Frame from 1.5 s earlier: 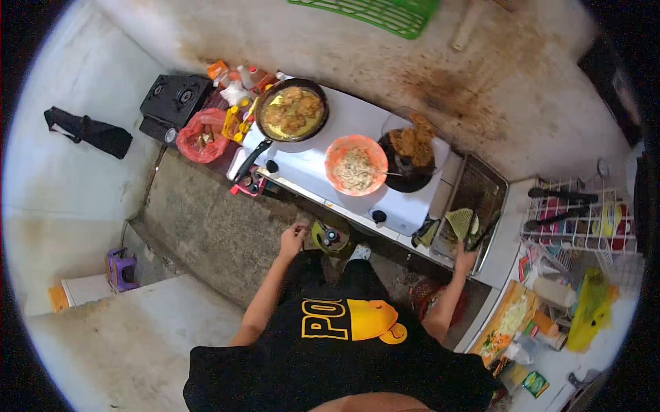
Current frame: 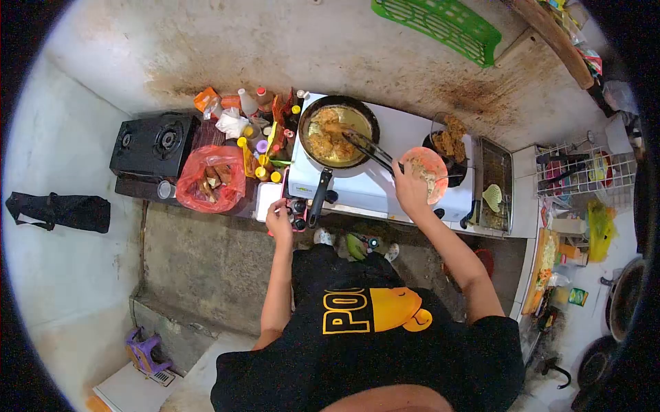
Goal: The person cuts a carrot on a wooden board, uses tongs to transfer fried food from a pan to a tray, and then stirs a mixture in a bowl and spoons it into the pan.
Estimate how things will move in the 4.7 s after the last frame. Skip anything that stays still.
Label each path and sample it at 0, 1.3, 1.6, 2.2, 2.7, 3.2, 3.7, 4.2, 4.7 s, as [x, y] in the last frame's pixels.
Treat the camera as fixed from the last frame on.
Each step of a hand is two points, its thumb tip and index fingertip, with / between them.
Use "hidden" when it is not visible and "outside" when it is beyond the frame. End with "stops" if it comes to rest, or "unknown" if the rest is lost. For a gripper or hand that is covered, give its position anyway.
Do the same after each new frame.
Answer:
black tongs: [371, 150] [382, 161] [385, 166] [391, 161] [451, 169] [527, 223] [533, 220] [522, 228] [522, 229]
black frying pan: [338, 132] [340, 133] [339, 134] [339, 139] [385, 137] [481, 174] [502, 192] stops
golden fritter: hidden [362, 121] [371, 124] [371, 122] [444, 120] [539, 201] hidden hidden hidden
golden fritter: hidden [355, 152] [355, 152] [355, 152] [394, 155] [486, 192] [505, 207] stops
golden fritter: hidden [336, 122] [336, 122] [336, 122] [380, 117] [484, 158] [507, 178] [510, 182] [510, 185]
golden fritter: hidden [334, 148] [334, 148] [334, 148] [373, 147] [480, 180] [504, 197] [507, 198] [505, 193]
left hand: [283, 207]/[284, 199] [325, 197]/[323, 208] [324, 200]/[320, 210] [326, 214]/[321, 223] [364, 218]/[357, 228] [460, 237]/[453, 245] [487, 243]/[481, 250] stops
right hand: [400, 179]/[398, 161] [386, 190]/[399, 180] [389, 193]/[400, 185] [397, 191]/[407, 180] [456, 200]/[455, 193] [524, 236]/[519, 237] [532, 237]/[526, 244] [527, 246]/[522, 248] [529, 246]/[525, 250]

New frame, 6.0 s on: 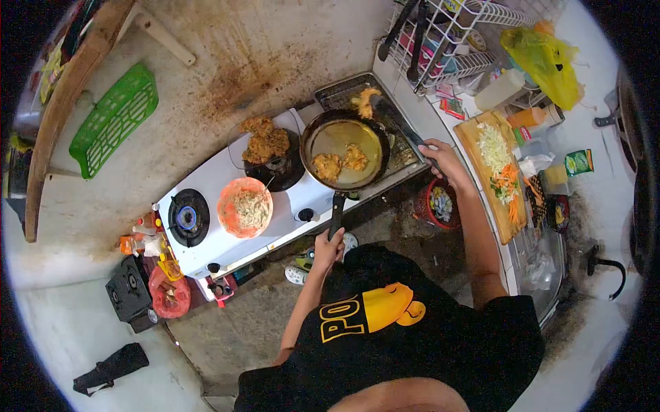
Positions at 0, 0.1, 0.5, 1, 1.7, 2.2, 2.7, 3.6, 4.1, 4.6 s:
black tongs: [404, 128] [412, 129] [401, 144] [385, 170] [386, 165] [401, 146] [377, 158] [358, 184] [392, 175] [379, 190]
black frying pan: [344, 150] [343, 152] [334, 156] [340, 146] [336, 150] [334, 153] [330, 152] [344, 152] [351, 157] [350, 158]
golden fritter: [365, 101] [381, 105] [376, 132] hidden hidden hidden hidden hidden hidden hidden
golden fritter: [355, 158] [353, 159] [344, 163] [351, 154] [364, 144] [388, 131] [388, 137] hidden hidden hidden
golden fritter: [328, 166] [325, 168] [316, 174] [322, 163] [318, 165] [314, 166] [312, 164] [334, 172] [348, 178] [324, 170]
right hand: [419, 148]/[421, 145] [426, 148]/[428, 146] [407, 162]/[419, 163] [403, 196]/[418, 168] [400, 190]/[414, 169] [406, 167]/[421, 158] [400, 176]/[416, 152] [376, 211]/[390, 189] [420, 186]/[432, 195] [397, 196]/[405, 203]

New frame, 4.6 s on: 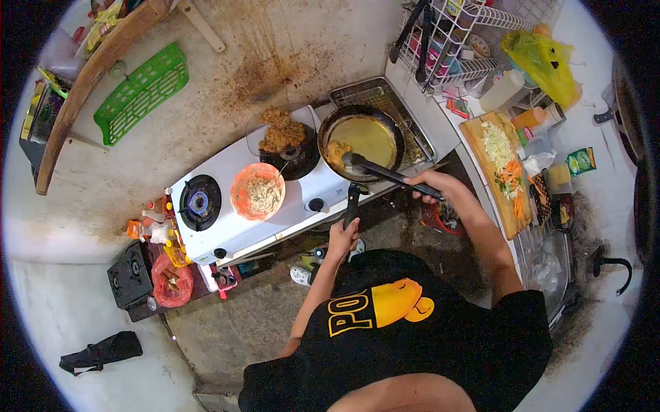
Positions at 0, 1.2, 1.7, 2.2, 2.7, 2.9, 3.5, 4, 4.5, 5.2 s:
black tongs: [388, 174] [377, 143] [384, 146] [408, 131] [405, 137] [404, 137] [416, 154] [336, 175] [253, 197] [249, 214]
black frying pan: [361, 144] [363, 140] [361, 139] [355, 146] [347, 156] [343, 154] [305, 137] [225, 170] [181, 208] [190, 204]
golden fritter: [337, 153] [360, 130] [369, 135] [391, 116] [392, 132] stops
left hand: [358, 218]/[355, 228] [360, 212]/[356, 222] [358, 210]/[355, 220] [354, 215]/[351, 224] [349, 228]/[346, 239] [342, 228]/[340, 240] [299, 222]/[300, 234] [227, 255]/[230, 265] [192, 270]/[196, 280] [199, 260]/[204, 266]
right hand: [405, 179]/[412, 188] [386, 169]/[401, 153] [394, 168]/[410, 153] [412, 154]/[430, 140] [405, 157]/[424, 148] [404, 155]/[424, 149] [411, 173]/[422, 176] [337, 197]/[353, 192] [266, 223]/[285, 211] [260, 243]/[282, 227]

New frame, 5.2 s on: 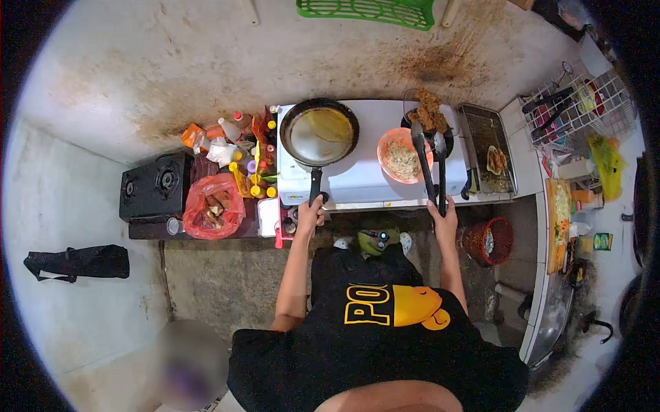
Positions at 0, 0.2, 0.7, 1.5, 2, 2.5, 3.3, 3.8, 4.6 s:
black tongs: [432, 172] [435, 172] [427, 172] [425, 179] [468, 190] [488, 187] [477, 175] stops
metal spoon: [432, 148] [432, 148] [432, 148] [432, 148] [432, 148] [432, 148] [432, 148] [432, 148] [424, 170]
left hand: [320, 195]/[321, 205] [319, 196]/[320, 206] [315, 198]/[316, 210] [299, 200]/[316, 206] [277, 210]/[291, 209] [328, 190]/[332, 189] [393, 206]/[396, 205] [395, 184]/[384, 181] [391, 168]/[397, 168]
right hand: [429, 202]/[442, 197] [432, 203]/[447, 196] [424, 205]/[439, 199] [421, 212]/[432, 210] [457, 211]/[467, 214] [478, 200]/[496, 209] [472, 177]/[487, 174] [449, 158]/[451, 142] [433, 180]/[432, 181]

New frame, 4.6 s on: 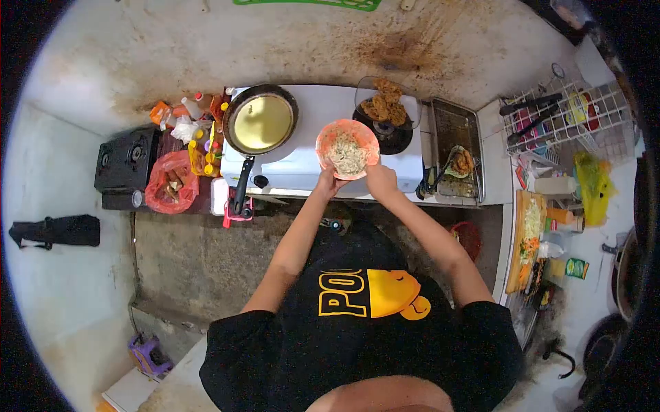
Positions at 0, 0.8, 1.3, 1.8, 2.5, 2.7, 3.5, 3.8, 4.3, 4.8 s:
orange bowl of batter: [348, 149] [400, 223] [482, 242] [449, 252] [188, 351] [166, 330] [122, 261] [119, 258] [109, 281] [167, 327]
metal spoon: [365, 163] [386, 251] [462, 272] [450, 277] [215, 338] [187, 319] [138, 257] [138, 257] [133, 289] [200, 350]
clear plastic cup: [137, 199] [137, 199] [137, 199] [137, 199] [137, 199] [137, 199] [139, 202] [113, 212] [87, 262] [138, 327]
left hand: [330, 158]/[340, 158] [385, 208]/[387, 211] [473, 227]/[467, 227] [431, 246]/[430, 244] [188, 366]/[192, 350] [168, 347]/[170, 333] [119, 280]/[128, 274] [116, 274]/[125, 268] [103, 286]/[112, 276] [144, 313]/[161, 304]
right hand: [371, 175]/[371, 175] [471, 240]/[476, 242] [541, 267]/[545, 268] [493, 235]/[490, 234] [196, 291]/[204, 287] [158, 259]/[158, 245] [135, 210]/[130, 193] [112, 220]/[100, 205] [90, 273]/[70, 262] [140, 339]/[118, 325]

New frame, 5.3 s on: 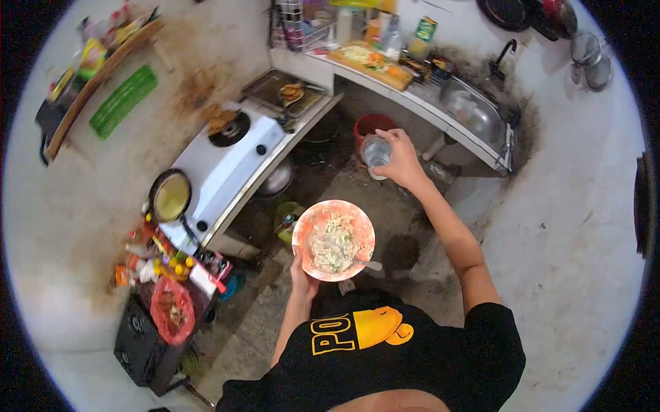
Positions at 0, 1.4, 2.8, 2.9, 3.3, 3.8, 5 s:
orange bowl of batter: [333, 240] [407, 87] [483, 109] [482, 110] [483, 110] [481, 110] [442, 106]
metal spoon: [368, 264] [428, 102] [480, 120] [480, 120] [477, 123] [477, 122] [453, 110]
clear plastic cup: [376, 152] [429, 73] stops
left hand: [294, 247]/[310, 239] [390, 78]/[390, 87] [486, 101]/[474, 97] [486, 102]/[473, 98] [487, 100]/[474, 98] [484, 100]/[472, 97] [424, 94]/[424, 101]
right hand: [374, 169]/[379, 131] [433, 70]/[443, 65] [484, 125]/[482, 124] [484, 126]/[482, 124] [481, 129]/[479, 127] [480, 126]/[481, 126] [456, 112]/[459, 115]

